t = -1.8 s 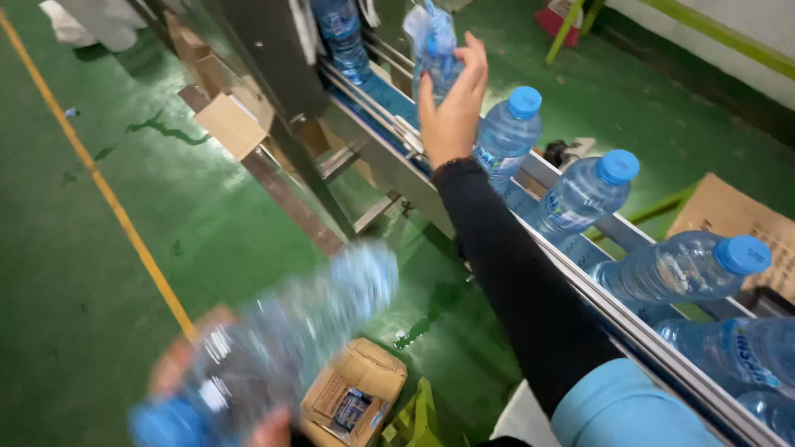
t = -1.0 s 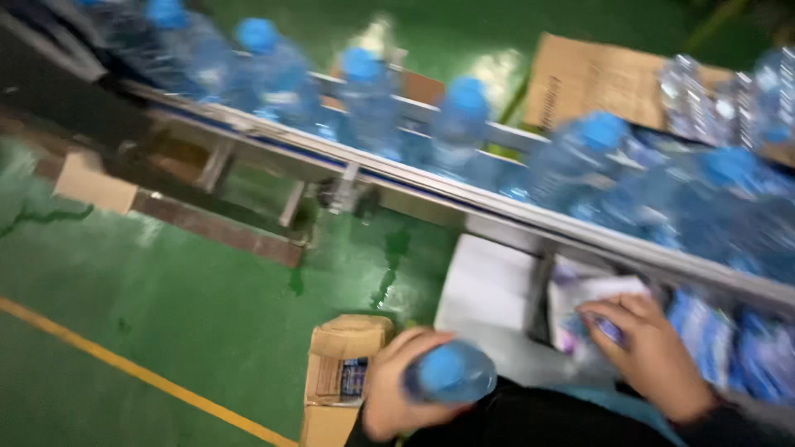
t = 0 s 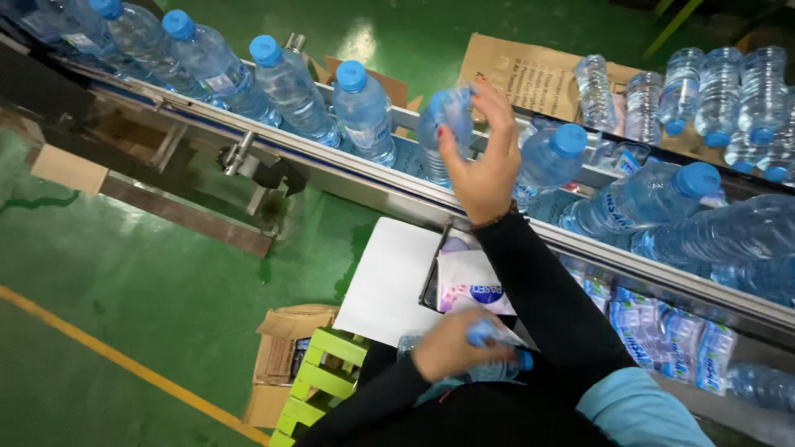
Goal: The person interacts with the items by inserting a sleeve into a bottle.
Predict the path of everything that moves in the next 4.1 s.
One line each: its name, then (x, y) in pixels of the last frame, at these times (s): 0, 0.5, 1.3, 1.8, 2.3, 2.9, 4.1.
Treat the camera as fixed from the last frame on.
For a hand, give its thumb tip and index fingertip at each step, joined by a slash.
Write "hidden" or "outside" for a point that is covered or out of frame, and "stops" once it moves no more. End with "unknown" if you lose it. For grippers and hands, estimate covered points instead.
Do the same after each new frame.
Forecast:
stack of blue label sleeves: (497, 335) (370, 294) (406, 250) (440, 260) (452, 249) (482, 251) (497, 261)
blue label sleeve: (450, 118) (379, 89) (382, 134) (382, 134) hidden hidden hidden
blue label sleeve: hidden hidden (446, 256) (492, 138) (425, 146) (425, 146) hidden
blue label sleeve: hidden hidden hidden hidden (482, 271) (625, 137) hidden
left hand: (509, 363)/(503, 341) (370, 268)/(383, 261) (424, 243)/(412, 232) (442, 237)/(450, 229) (479, 235)/(466, 232) (484, 242)/(485, 217) (502, 248)/(505, 225)
right hand: (450, 132)/(478, 104) (376, 105)/(379, 68) (446, 266)/(456, 230) (485, 154)/(521, 148) (495, 269)/(497, 259) (620, 176)/(606, 187) (707, 270)/(706, 256)

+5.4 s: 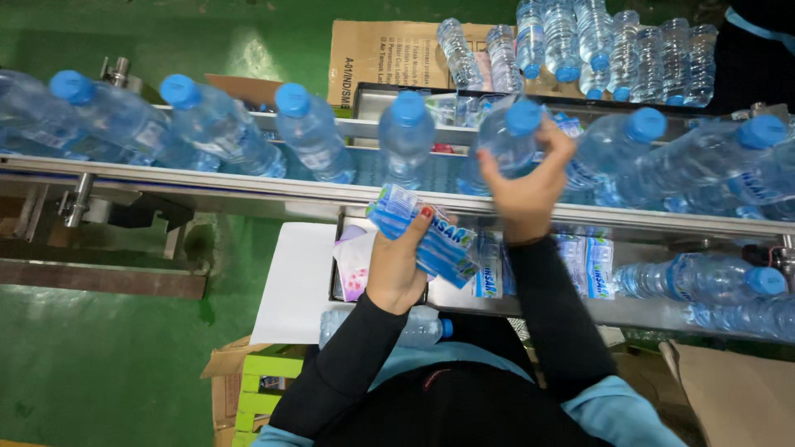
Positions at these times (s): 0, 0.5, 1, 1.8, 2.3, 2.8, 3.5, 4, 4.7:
blue-capped water bottle: (397, 327) (397, 327) (397, 327) (397, 327) (397, 327) (385, 329) (427, 324) (579, 139) (623, 164)
stack of blue label sleeves: (422, 236) (458, 234) (486, 234) (483, 255) (486, 247) (416, 332) (373, 339) (405, 268) (419, 241)
blue label sleeve: (507, 139) (434, 159) (434, 159) hidden hidden hidden hidden hidden hidden
blue label sleeve: hidden (494, 260) (565, 151) (452, 162) hidden hidden hidden hidden hidden
blue label sleeve: hidden hidden hidden (688, 133) (570, 168) (570, 168) hidden hidden hidden
blue label sleeve: hidden hidden hidden hidden (511, 278) (615, 149) (499, 164) hidden hidden
left hand: (435, 218)/(431, 215) (484, 228)/(473, 221) (495, 217)/(491, 208) (496, 246)/(508, 229) (517, 251)/(509, 249) (402, 336)/(417, 314) (393, 356)/(390, 316) (410, 255)/(410, 226) (412, 215)/(413, 205)
right hand: (483, 157)/(538, 152) (521, 251)/(527, 238) (537, 175)/(612, 145) (686, 156)/(707, 156) (530, 290)/(539, 266) (616, 162)/(652, 165) (470, 355)/(482, 287) (533, 177)/(607, 116) (482, 220)/(477, 218)

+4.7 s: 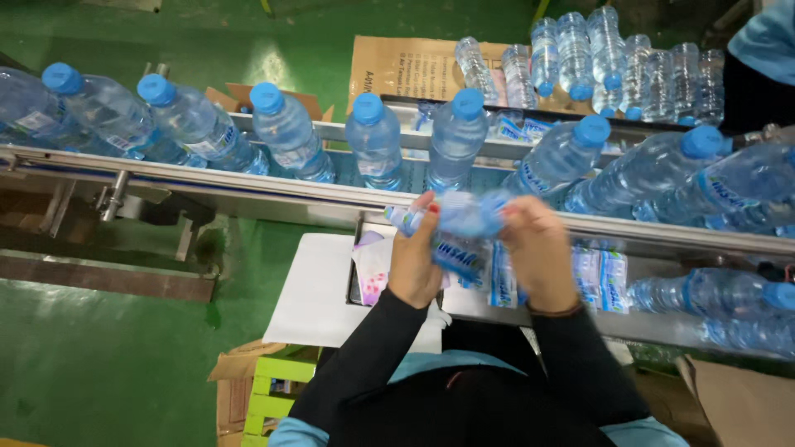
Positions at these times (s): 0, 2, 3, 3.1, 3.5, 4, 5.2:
stack of blue label sleeves: (441, 245) (475, 251) (428, 250) (425, 243) (489, 244) (470, 249) (447, 253)
blue label sleeve: hidden (598, 206) (442, 164) (442, 164) hidden hidden hidden
blue label sleeve: hidden hidden hidden (451, 250) (516, 251) (512, 131) hidden
left hand: (436, 219)/(435, 209) (478, 233)/(481, 211) (434, 232)/(430, 235) (441, 232)/(433, 236) (511, 235)/(491, 225) (471, 242)/(470, 212) (455, 234)/(455, 214)
right hand: (505, 225)/(501, 223) (625, 218)/(621, 212) (463, 207)/(501, 172) (482, 241)/(474, 235) (529, 249)/(529, 239) (501, 155)/(544, 135) (634, 198)/(615, 210)

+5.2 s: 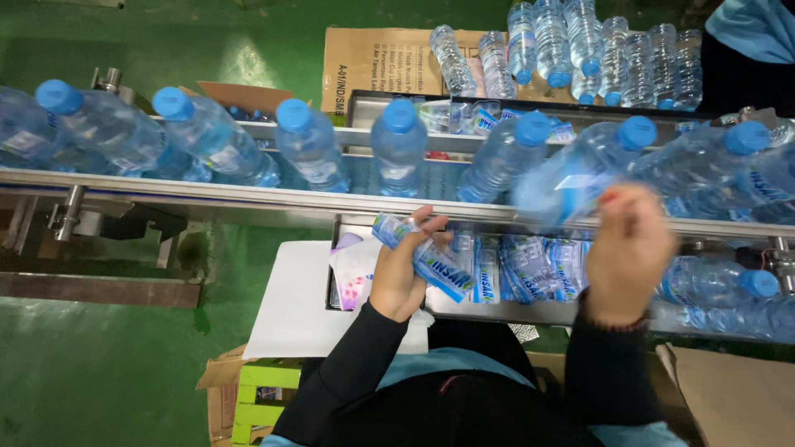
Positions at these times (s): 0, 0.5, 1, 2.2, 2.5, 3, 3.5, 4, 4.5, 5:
stack of blue label sleeves: (422, 256) (407, 255) (437, 254) (387, 268) (371, 273) (340, 287) (379, 261) (365, 270) (414, 290) (435, 275)
blue label sleeve: (562, 192) (437, 162) (437, 162) hidden hidden hidden hidden hidden hidden hidden
blue label sleeve: hidden hidden (645, 172) (385, 144) (345, 147) (292, 158) hidden hidden hidden hidden
blue label sleeve: hidden hidden hidden hidden hidden hidden (512, 213) (434, 165) (434, 165) hidden
left hand: (429, 237)/(429, 215) (403, 232)/(403, 226) (436, 244)/(441, 216) (377, 255)/(384, 248) (361, 260)/(364, 247) (332, 274)/(333, 261) (387, 240)/(391, 225) (373, 259)/(382, 239) (418, 268)/(434, 269) (453, 270)/(446, 258)
right hand: (607, 194)/(589, 207) (433, 196)/(485, 154) (645, 191)/(632, 208) (366, 171)/(421, 101) (336, 180)/(385, 116) (291, 190)/(314, 125) (544, 213)/(533, 212) (428, 197)/(488, 142) (463, 265)/(470, 255) (455, 304)/(467, 279)

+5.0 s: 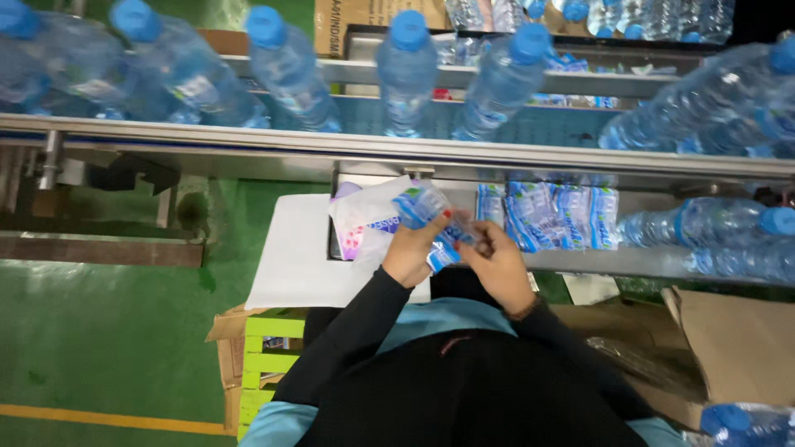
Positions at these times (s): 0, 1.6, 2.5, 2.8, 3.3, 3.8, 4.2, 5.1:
stack of blue label sleeves: (435, 226) (399, 216) (431, 224) (424, 227) (429, 220) (430, 216) (435, 222) (451, 235)
blue-capped water bottle: (702, 225) (702, 225) (702, 225) (702, 225) (732, 247) outside outside hidden
blue label sleeve: hidden hidden (569, 79) (506, 115) (506, 115) hidden hidden hidden
left hand: (453, 220)/(447, 209) (412, 210)/(405, 197) (449, 209)/(455, 210) (439, 214)/(445, 215) (439, 210)/(449, 206) (441, 211)/(450, 203) (442, 220)/(457, 210) (463, 233)/(472, 224)
right hand: (455, 254)/(469, 229) (461, 151)/(522, 111) (536, 85)/(592, 85) (513, 147)/(621, 105) outside outside outside unknown

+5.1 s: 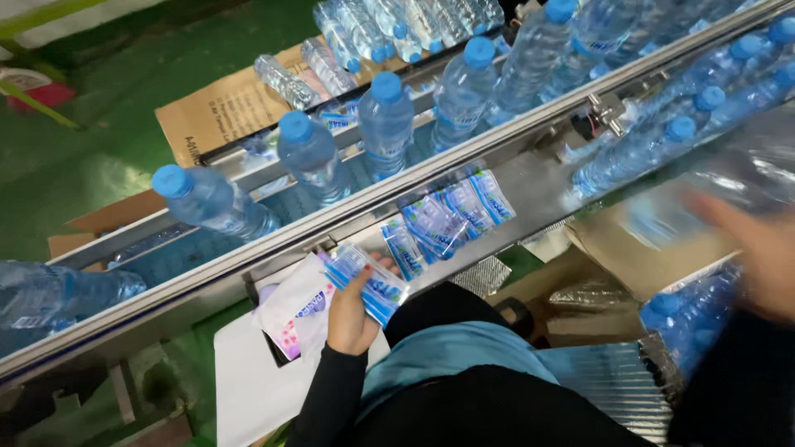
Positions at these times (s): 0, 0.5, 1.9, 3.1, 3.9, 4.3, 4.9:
stack of blue label sleeves: (365, 282) (381, 296) (422, 262) (228, 358) (264, 300) (243, 317) (269, 299)
blue-capped water bottle: hidden (546, 149) (543, 155) (501, 187) stops
blue label sleeve: hidden hidden hidden (169, 207) (103, 269) hidden hidden
blue label sleeve: hidden hidden hidden hidden (296, 279) (188, 193) (149, 250)
left hand: (372, 275)/(379, 263) (393, 284)/(390, 281) (428, 250)/(436, 247) (225, 342)/(232, 329) (262, 282)/(268, 271) (247, 300)/(246, 286) (283, 279)/(278, 275)

